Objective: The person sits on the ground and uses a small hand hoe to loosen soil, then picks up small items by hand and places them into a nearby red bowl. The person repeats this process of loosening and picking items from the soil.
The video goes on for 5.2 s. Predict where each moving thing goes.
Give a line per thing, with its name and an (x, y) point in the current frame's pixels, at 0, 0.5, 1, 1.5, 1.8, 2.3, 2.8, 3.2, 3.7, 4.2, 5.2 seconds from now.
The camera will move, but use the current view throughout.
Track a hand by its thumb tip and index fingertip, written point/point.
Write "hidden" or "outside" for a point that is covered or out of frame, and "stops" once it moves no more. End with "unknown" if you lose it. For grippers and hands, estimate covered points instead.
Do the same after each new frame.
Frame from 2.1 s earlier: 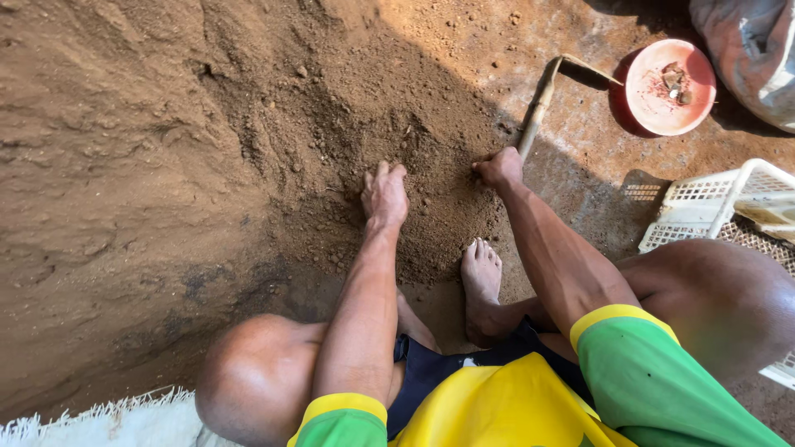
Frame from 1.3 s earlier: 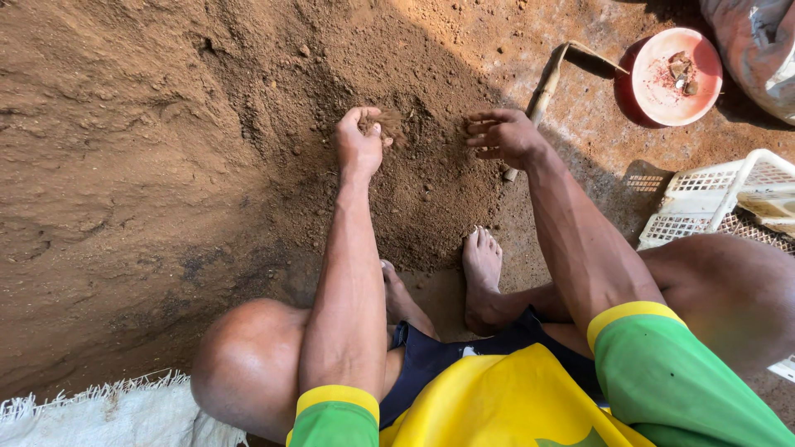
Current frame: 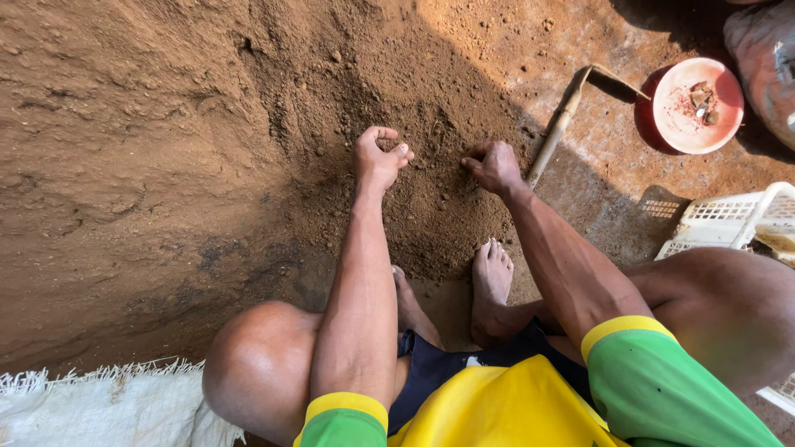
handful of small brown stones: (389, 145) (369, 149) (366, 153) (370, 152) (371, 152) (368, 155) (361, 155) (375, 152) (390, 154) (451, 127) hidden
left hand: (400, 148)/(394, 137) (386, 150)/(373, 142) (384, 154)/(371, 145) (387, 154)/(374, 146) (386, 154)/(373, 146) (384, 158)/(372, 149) (377, 154)/(370, 145) (377, 146)/(374, 138) (386, 147)/(382, 137) (397, 134)/(405, 134) (417, 166)/(407, 182)
right hand: (464, 159)/(462, 160) (438, 125)/(437, 125) (426, 115)/(430, 117) (437, 134)/(432, 129) (434, 137)/(434, 129) (427, 129)/(425, 130) (419, 141)/(417, 139) (399, 149)/(397, 151) (399, 146)/(396, 145) (456, 125)/(462, 125) (417, 119)/(409, 114)

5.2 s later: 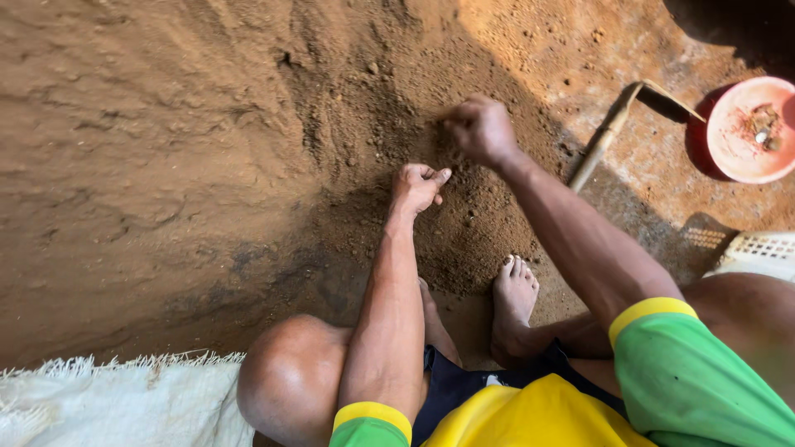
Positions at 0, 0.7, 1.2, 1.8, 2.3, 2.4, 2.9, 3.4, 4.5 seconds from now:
left hand: (451, 174)/(441, 190) (328, 180)/(326, 181) (335, 178)/(333, 179) (369, 166)/(365, 164) (366, 168)/(363, 166) (365, 168)/(362, 167) (381, 168)/(377, 166) (430, 185)/(423, 179) (514, 160)/(497, 179)
right hand: (455, 127)/(448, 122) (381, 167)/(377, 166) (384, 185)/(383, 182) (445, 180)/(446, 180) (438, 178)/(442, 186) (433, 183)/(437, 188) (422, 205)/(430, 196) (507, 180)/(503, 183) (576, 168)/(572, 164)

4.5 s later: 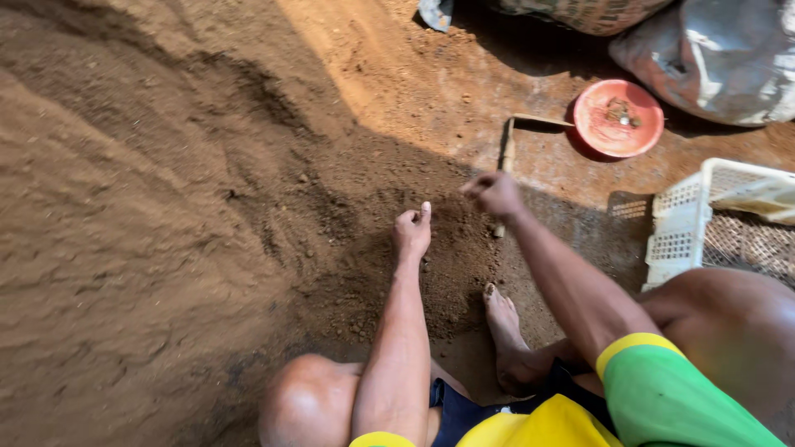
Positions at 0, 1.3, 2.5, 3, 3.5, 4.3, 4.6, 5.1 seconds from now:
small hand hoe with wooden handle: (508, 155) (375, 135) (378, 141) (417, 129) stops
left hand: (425, 205)/(421, 225) (323, 265)/(305, 278) (318, 261)/(310, 272) (342, 249)/(328, 258) (350, 256)/(338, 258) (339, 236)/(339, 253) (336, 229)/(338, 248) (295, 254)/(314, 264)
right hand: (472, 192)/(468, 191) (397, 182)/(403, 173) (407, 180)/(408, 172) (397, 158)/(398, 160) (380, 158)/(385, 163) (502, 120)/(493, 117) (442, 123)/(438, 124) (325, 144)/(307, 147)

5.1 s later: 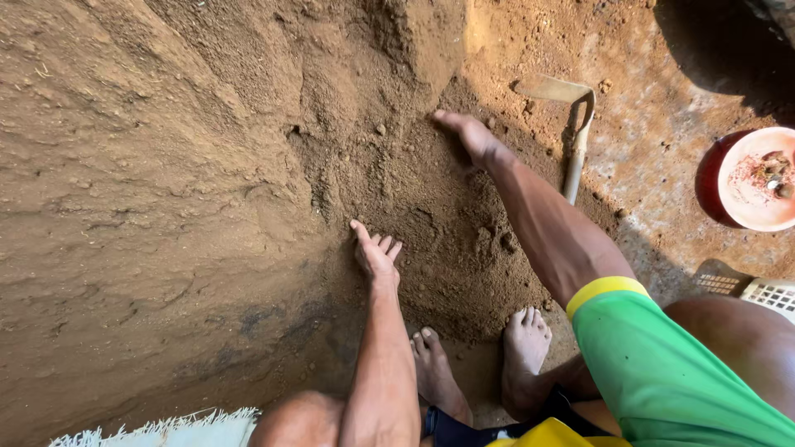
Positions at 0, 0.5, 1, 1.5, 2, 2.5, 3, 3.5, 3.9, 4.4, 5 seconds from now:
left hand: (351, 222)/(362, 231) (377, 223)/(382, 223) (493, 218)/(488, 186) (459, 212)/(461, 203) (415, 186)/(441, 210) (438, 196)/(444, 200) (450, 198)/(452, 205) (440, 198)/(431, 180) (433, 213)/(433, 209) (398, 223)/(395, 221) (397, 225)/(394, 223)
right hand: (443, 121)/(413, 108) (411, 210)/(413, 189) (512, 227)/(486, 204) (522, 172)/(517, 172) (514, 207)/(497, 211) (534, 189)/(525, 192) (597, 241)/(586, 242) (600, 248)/(596, 248) (513, 230)/(505, 230) (487, 215)/(467, 225) (494, 166)/(492, 168)

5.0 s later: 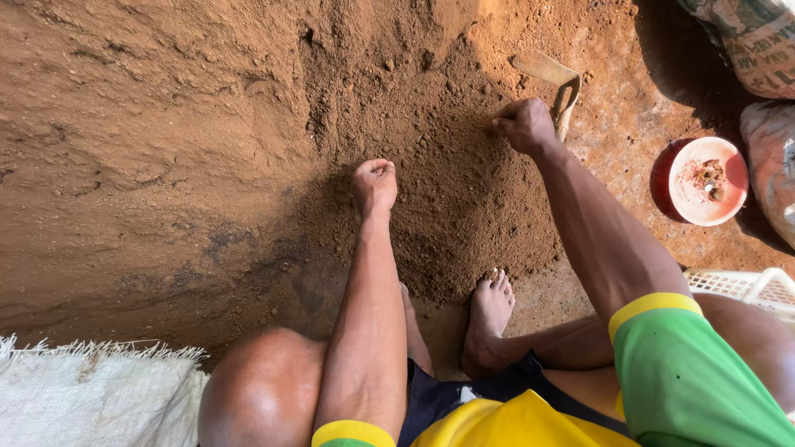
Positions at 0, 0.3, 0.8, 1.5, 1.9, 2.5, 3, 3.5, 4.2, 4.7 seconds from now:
left hand: (392, 167)/(389, 165) (394, 170)/(388, 169) (394, 178)/(387, 166) (395, 179)/(382, 161) (396, 176)/(385, 161) (370, 181)/(370, 178) (350, 199)/(337, 200) (318, 194)/(308, 207) (391, 177)/(380, 172) (404, 165)/(394, 168)
right hand: (497, 119)/(494, 123) (496, 117)/(492, 120) (431, 121)/(424, 128) (386, 134)/(380, 137) (384, 144)/(388, 143) (731, 184)/(729, 182) (399, 147)/(398, 144) (357, 162)/(351, 134) (398, 69)/(416, 31) (435, 201)/(414, 179)

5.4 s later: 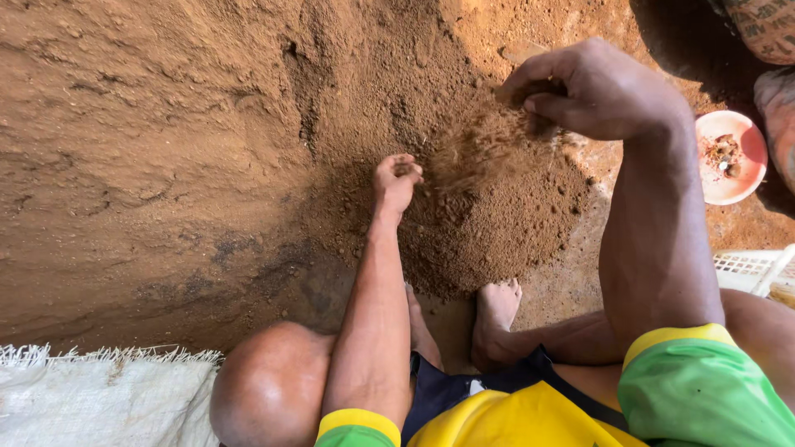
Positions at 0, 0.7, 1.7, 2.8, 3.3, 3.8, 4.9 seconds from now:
thin pale twig: hidden hidden hidden hidden (390, 142) (382, 165) hidden
left hand: (419, 173)/(414, 161) (362, 186)/(356, 177) (329, 212)/(321, 207) (356, 210)/(352, 202) (366, 196)/(363, 190) (371, 196)/(370, 189) (458, 159)/(451, 172)
right hand: (530, 114)/(503, 101) (437, 133)/(419, 142) (362, 177)/(357, 175) (409, 115)/(408, 124) (418, 115)/(410, 132) (407, 145)/(410, 160) (547, 161)/(543, 165)

